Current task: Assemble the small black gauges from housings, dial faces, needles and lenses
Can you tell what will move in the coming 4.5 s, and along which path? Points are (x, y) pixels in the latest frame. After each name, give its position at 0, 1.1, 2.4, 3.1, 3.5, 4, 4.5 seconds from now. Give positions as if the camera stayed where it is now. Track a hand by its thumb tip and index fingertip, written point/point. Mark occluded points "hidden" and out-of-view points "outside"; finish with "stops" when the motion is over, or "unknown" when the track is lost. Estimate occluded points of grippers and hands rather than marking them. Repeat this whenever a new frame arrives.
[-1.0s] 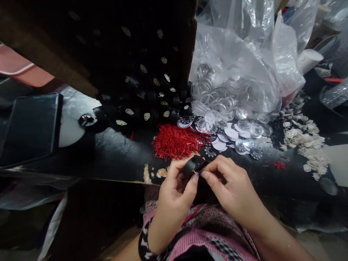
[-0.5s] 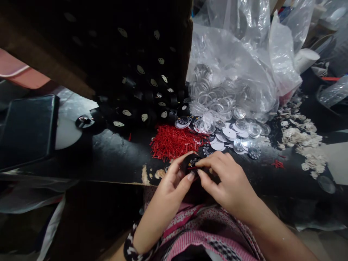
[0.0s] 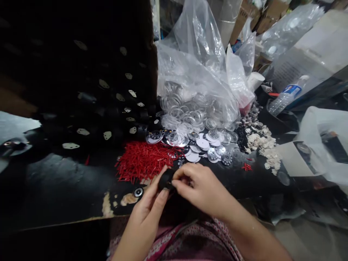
black round gauge housing: (167, 180) (174, 185) hidden hidden hidden hidden hidden
black round gauge housing: (83, 133) (83, 133) hidden (159, 191) (160, 188) (157, 183) (165, 182)
black printed dial face: hidden hidden hidden hidden hidden (177, 176) (165, 184)
left hand: (164, 187)/(164, 173) (176, 186)/(175, 168) (84, 143)/(76, 119) (163, 200)/(151, 181) (154, 189)/(154, 178) (133, 182)/(151, 169) (156, 183)/(161, 170)
right hand: (180, 173)/(179, 177) (178, 166)/(176, 175) (160, 190)/(159, 199) (162, 201)/(163, 182) (192, 162)/(191, 152) (179, 177)/(173, 169) (173, 177)/(167, 175)

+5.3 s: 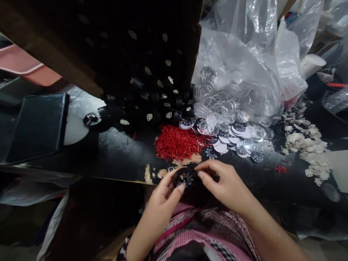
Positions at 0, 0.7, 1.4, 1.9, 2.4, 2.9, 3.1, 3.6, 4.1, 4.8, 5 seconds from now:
black round gauge housing: (185, 179) (178, 162) (167, 168) (177, 164) (187, 161) (188, 167) (187, 172) (191, 166) (191, 161) (194, 167) (201, 170)
black printed dial face: (186, 179) (179, 161) (169, 168) (178, 164) (188, 160) (192, 167) (192, 165) (192, 162) (192, 160) hidden hidden
small red needle: hidden hidden hidden (190, 159) (190, 165) (193, 171) (192, 169) (191, 165) (190, 161) hidden hidden
left hand: (186, 180)/(185, 169) (178, 162)/(179, 153) (168, 169)/(167, 159) (175, 166)/(175, 156) (184, 163)/(182, 150) (191, 171)/(190, 161) (189, 176)/(191, 165) (190, 173)/(191, 158) (185, 167)/(187, 153) (196, 165)/(197, 152) (203, 174)/(203, 155)
right hand: (200, 170)/(196, 169) (194, 159)/(193, 160) (218, 166)/(214, 167) (193, 162)/(193, 164) (195, 167)/(193, 170) (199, 170)/(199, 176) (198, 175)/(200, 185) (196, 170)/(194, 172) (214, 131)/(212, 129) (200, 159)/(190, 153) (204, 150)/(203, 162)

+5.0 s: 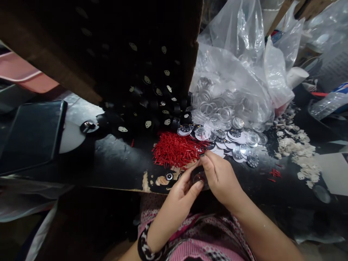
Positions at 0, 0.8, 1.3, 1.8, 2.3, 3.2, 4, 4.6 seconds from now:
black round gauge housing: (123, 129) (123, 129) (121, 140) (167, 166) (184, 162) (196, 173) (167, 178) (182, 166)
black printed dial face: hidden hidden hidden (229, 149) (205, 161) (198, 174) (168, 178) (183, 165)
left hand: (202, 180)/(201, 162) (111, 165)/(108, 151) (126, 140)/(117, 128) (162, 161)/(168, 156) (174, 161)/(188, 154) (193, 178)/(194, 164) (167, 176)/(168, 167) (181, 169)/(179, 155)
right hand: (203, 157)/(202, 169) (179, 178)/(177, 186) (223, 144)/(226, 134) (226, 148)/(224, 145) (207, 171)/(201, 167) (201, 168)/(207, 169) (188, 169)/(189, 171) (190, 170)/(188, 175)

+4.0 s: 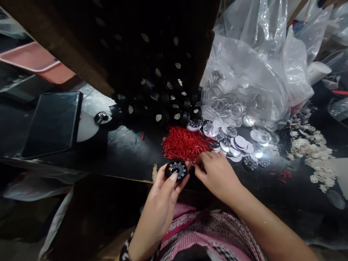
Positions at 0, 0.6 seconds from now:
black round gauge housing: (176, 170) (191, 160)
black printed dial face: (177, 170) (193, 159)
left hand: (177, 169)/(178, 160) (191, 163)/(188, 149)

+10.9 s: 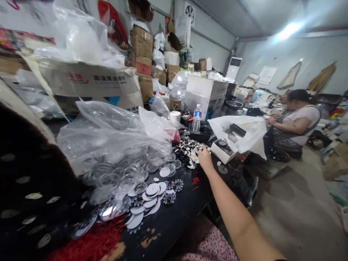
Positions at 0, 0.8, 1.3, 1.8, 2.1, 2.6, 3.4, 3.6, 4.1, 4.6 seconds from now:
black round gauge housing: hidden hidden outside outside (115, 259) (124, 256) (119, 250) (124, 249) outside hidden
black printed dial face: hidden hidden outside outside outside (125, 256) hidden hidden hidden hidden
clear round lens: hidden hidden hidden hidden hidden (167, 171) (118, 249) (123, 249) hidden hidden
right hand: (199, 149)/(202, 145) (192, 152)/(195, 145) (142, 224)/(136, 228) outside (119, 255)/(120, 260) (166, 172)/(166, 166) (131, 233)/(114, 234) (124, 238)/(112, 241) outside (155, 219)/(152, 191)

